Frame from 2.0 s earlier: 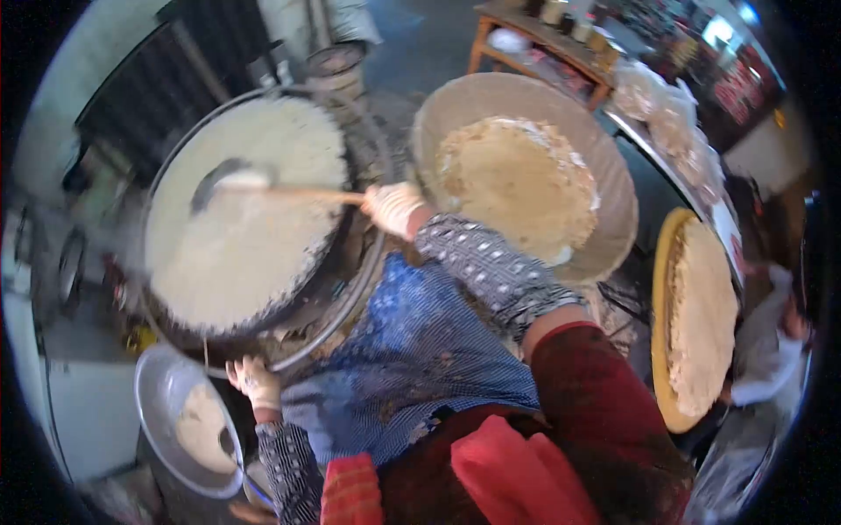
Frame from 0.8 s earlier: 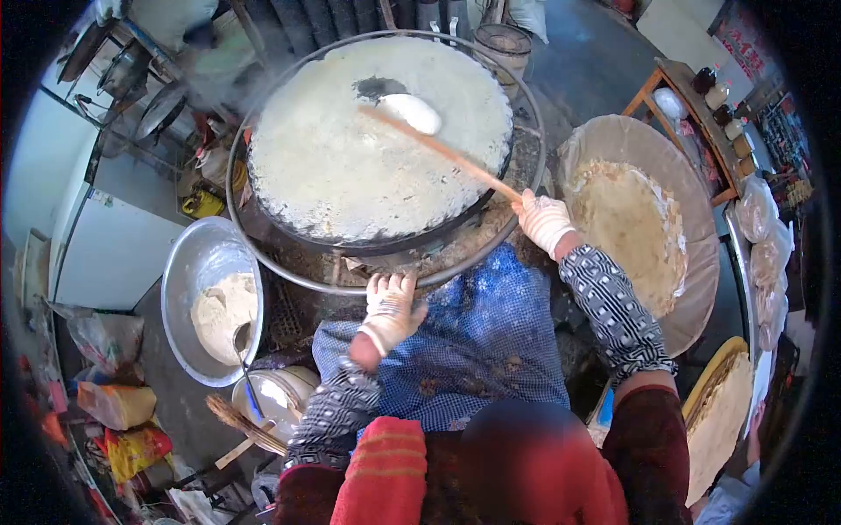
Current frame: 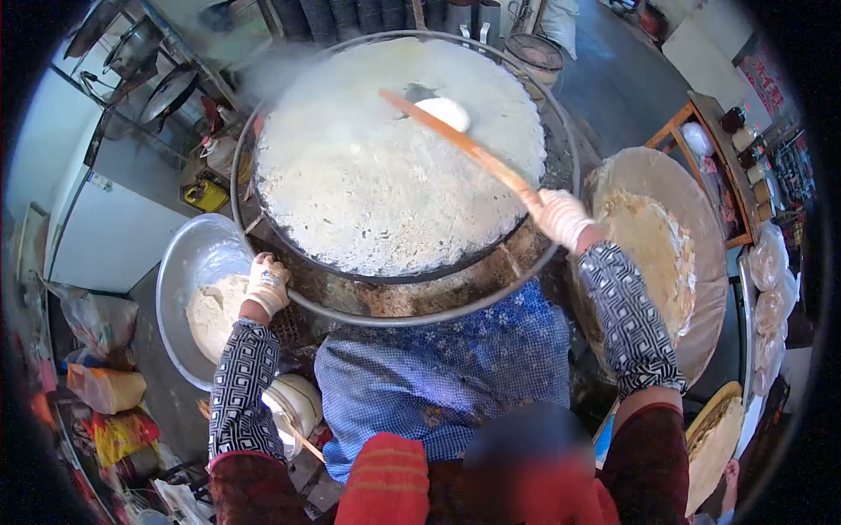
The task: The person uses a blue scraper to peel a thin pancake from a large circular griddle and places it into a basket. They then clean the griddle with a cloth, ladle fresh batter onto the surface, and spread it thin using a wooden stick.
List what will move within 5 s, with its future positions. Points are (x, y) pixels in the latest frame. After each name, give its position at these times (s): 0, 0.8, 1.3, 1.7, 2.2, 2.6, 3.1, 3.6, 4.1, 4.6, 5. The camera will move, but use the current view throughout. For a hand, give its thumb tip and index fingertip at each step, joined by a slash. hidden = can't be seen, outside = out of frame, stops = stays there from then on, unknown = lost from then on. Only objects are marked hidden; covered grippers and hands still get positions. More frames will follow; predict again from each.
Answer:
large round griddle with metal ring: (401, 164) (396, 164) (398, 159) (398, 159) (398, 159) (398, 159) (398, 159) (398, 159) (400, 163) (405, 172) (411, 182)
long flat wooden stick: (467, 147) (466, 201) (410, 215) (382, 252) (427, 281) (417, 275) (487, 226) (488, 188) (357, 248) (449, 223) (509, 200)
metal ladle with blue handle: (241, 375) (241, 375) (241, 375) (241, 368) (208, 356) (355, 227) (282, 307) (237, 369) stops
lump of white batter: (443, 114) (411, 113) (351, 130) (330, 168) (384, 176) (385, 174) (279, 241) (239, 348) hidden hidden hidden
left hand: (283, 290)/(284, 285) (409, 331)/(399, 322) (343, 394)/(335, 375) (259, 388)/(243, 375) (240, 382)/(221, 365) (372, 248)/(380, 259) (270, 311)/(275, 320) (236, 373)/(241, 373) (294, 296)/(283, 267) (415, 329)/(394, 314) (354, 336)/(341, 305)
right hand: (523, 200)/(542, 206) (483, 260)/(484, 238) (423, 269)/(426, 246) (398, 310)/(394, 287) (429, 352)/(430, 327) (431, 352)/(430, 327) (509, 315)/(503, 293) (546, 269)/(546, 242) (406, 322)/(403, 296) (468, 318)/(475, 287) (512, 270)/(520, 247)

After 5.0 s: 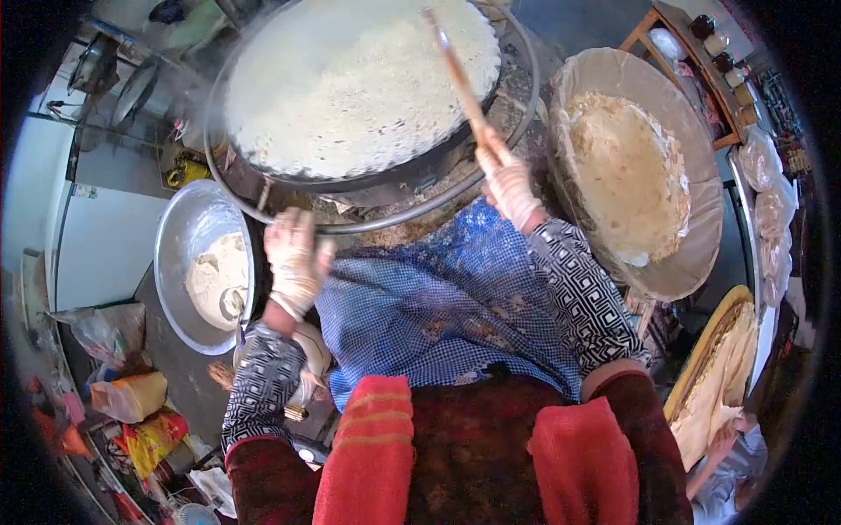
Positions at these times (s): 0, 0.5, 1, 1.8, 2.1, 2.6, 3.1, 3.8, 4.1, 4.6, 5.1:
long flat wooden stick: (464, 92) (455, 63) (448, 87) (430, 104) (469, 25) (459, 37) (260, 307) (290, 371) (308, 403) (318, 410) (312, 406)
bundled straw brush: (223, 377) (223, 377) (223, 377) (223, 377) (223, 377) (223, 377) (223, 377) (223, 377) (234, 425) (235, 431) (169, 325)
left hand: (331, 244)/(312, 213) (420, 239)/(394, 200) (376, 233)/(359, 220) (293, 234)/(290, 225) (254, 217)/(253, 216) (256, 216)/(253, 212) (486, 311)/(470, 310) (318, 458)/(310, 455) (264, 396)/(242, 406) (292, 414)/(282, 403) (168, 319)/(173, 315)
right hand: (478, 153)/(483, 133) (502, 123)/(497, 98) (481, 134)/(478, 161) (508, 163)/(516, 156) (521, 73)/(516, 57) (498, 79)/(497, 69) (336, 306)/(331, 286) (273, 330)/(272, 323) (351, 449)/(350, 435) (338, 440)/(332, 433) (252, 268)/(259, 276)

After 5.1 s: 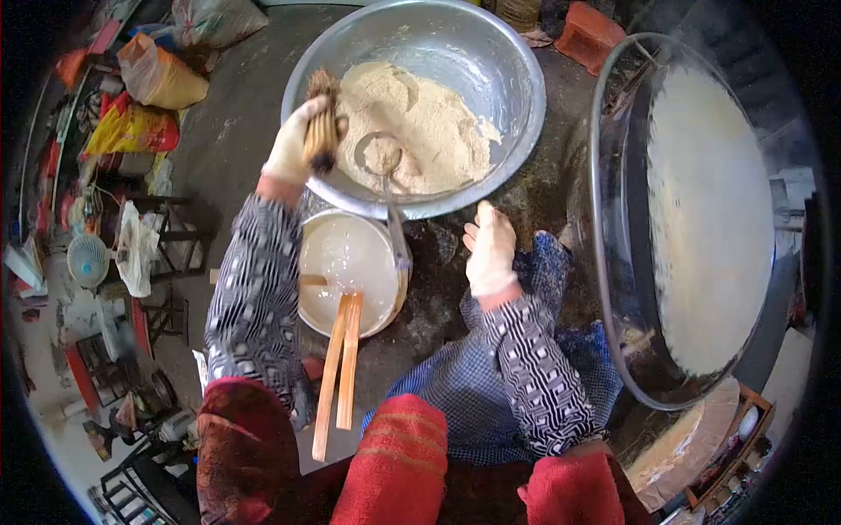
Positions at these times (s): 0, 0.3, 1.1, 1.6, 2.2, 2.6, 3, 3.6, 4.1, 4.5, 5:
long flat wooden stick: (330, 377) (330, 377) (330, 377) (330, 377) (330, 377) (330, 377) (330, 377) (330, 377) (415, 358) (496, 479) (710, 417)
bundled straw brush: (322, 121) (373, 57) (441, 80) (376, 89) (419, 145) (460, 79) (393, 183) (284, 277) (274, 298) (291, 253) (309, 261)
left hand: (318, 99)/(330, 103) (383, 33)/(382, 38) (460, 74)/(456, 79) (402, 74)/(397, 72) (432, 140)/(434, 129) (488, 69)/(482, 75) (401, 190)/(410, 151) (299, 278)/(266, 237) (293, 312)/(252, 283) (318, 269)/(299, 248) (571, 270)/(604, 240)
right hand: (486, 203)/(473, 212) (477, 170)/(494, 183) (465, 170)/(490, 182) (461, 175)/(480, 185) (457, 174)/(480, 190) (458, 170)/(481, 184) (459, 176)/(469, 177) (349, 391)/(357, 382) (383, 398)/(372, 394) outside (631, 524)/(642, 495)

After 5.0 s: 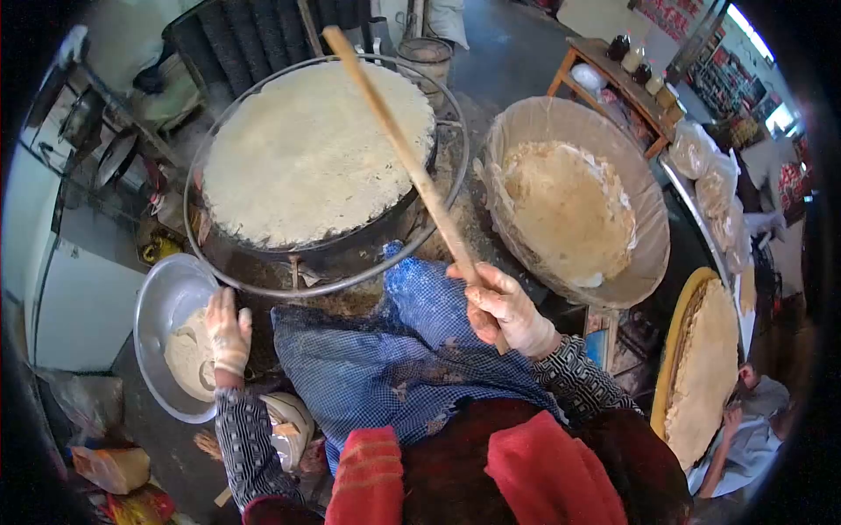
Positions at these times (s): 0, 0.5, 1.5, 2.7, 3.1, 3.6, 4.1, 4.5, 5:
long flat wooden stick: (418, 177) (511, 181) (354, 188) (345, 176) (274, 282) (389, 262) (295, 263) (298, 276) (448, 205)
left hand: (242, 314)/(226, 290) (279, 301)/(270, 292) (348, 180)/(334, 153) (329, 162)/(319, 143) (257, 272)/(230, 243) (370, 252)/(361, 215) (286, 298)/(276, 288) (356, 290)/(344, 278) (442, 189)/(431, 153)
right hand: (471, 297)/(445, 279) (521, 267)/(503, 277) (408, 233)/(398, 230) (389, 209)/(381, 208) (337, 309)/(327, 287) (456, 334)/(444, 320) (358, 311)/(350, 292) (382, 329)/(372, 310) (489, 264)/(480, 256)

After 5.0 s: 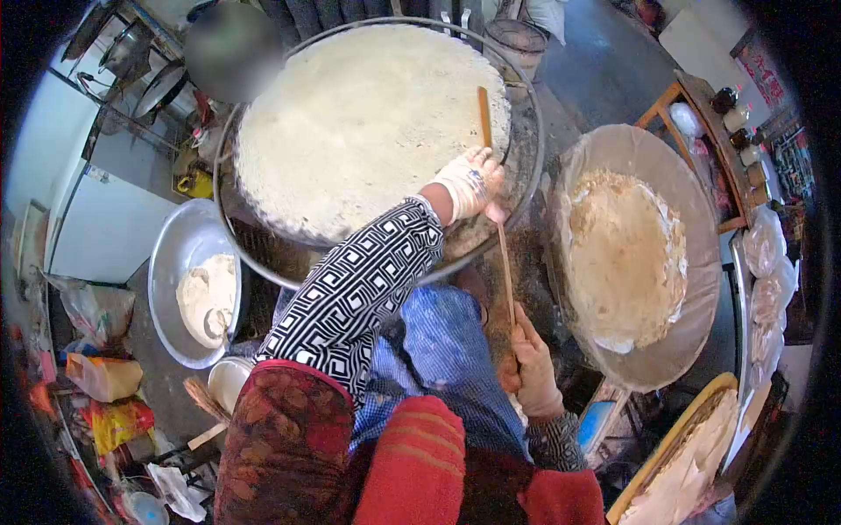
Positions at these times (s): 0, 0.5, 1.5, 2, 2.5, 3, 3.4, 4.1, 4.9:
large round griddle with metal ring: (374, 138) (374, 138) (353, 146) (354, 147) (354, 147) (355, 155) (349, 151) (367, 125) (367, 125)
long flat wooden stick: (501, 230) (345, 186) (311, 244) (495, 240) (352, 193) (404, 195) (350, 222) (236, 452) (236, 452)
left hand: (498, 215)/(498, 167) (334, 175)/(315, 142) (415, 325)/(401, 297) (477, 248)/(481, 182) (330, 181)/(319, 142) (269, 277)/(251, 246) (377, 317)/(354, 301) (378, 331)/(374, 328) (313, 314)/(299, 299)
right hand: (520, 332)/(515, 311) (378, 250)/(368, 235) (372, 322)/(368, 296) (492, 376)/(501, 350) (371, 267)/(370, 252) (466, 283)/(468, 261) (413, 300)/(410, 286) (280, 448)/(276, 433) (577, 409)/(608, 406)

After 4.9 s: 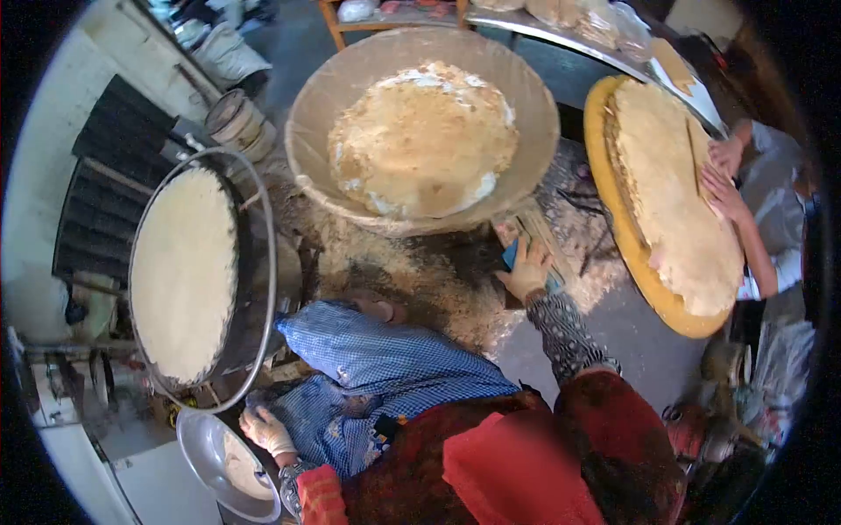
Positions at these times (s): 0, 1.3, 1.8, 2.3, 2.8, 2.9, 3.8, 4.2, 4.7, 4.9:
large round griddle with metal ring: (192, 276) (192, 309) (166, 342) (155, 384) (155, 384) (155, 384) (155, 384) (155, 384) (165, 342) (159, 356)
thin pale pancake: (183, 276) (183, 276) (183, 276) (183, 276) (183, 276) (183, 276) (180, 297) (182, 291) (177, 299) (177, 301)
blue scraper: (528, 262) (200, 359) (197, 356) (209, 356) (209, 357) (206, 363) (198, 377) (199, 371) (193, 380) (188, 388)
left hand: (261, 409)/(247, 408) (200, 408)/(186, 395) (236, 399)/(227, 392) (339, 387)/(337, 383) (241, 411)/(235, 405) (217, 417)/(212, 412) (330, 351)/(320, 350) (228, 431)/(221, 428) (226, 413)/(210, 403) (252, 402)/(240, 404)
right hand: (504, 269)/(527, 237) (233, 335)/(228, 333) (226, 327)/(226, 324) (229, 321)/(228, 317) (228, 323)/(228, 317) (226, 328)/(225, 322) (219, 340)/(217, 337) (220, 336)/(218, 331) (219, 341)/(213, 343) (214, 349)/(210, 350)

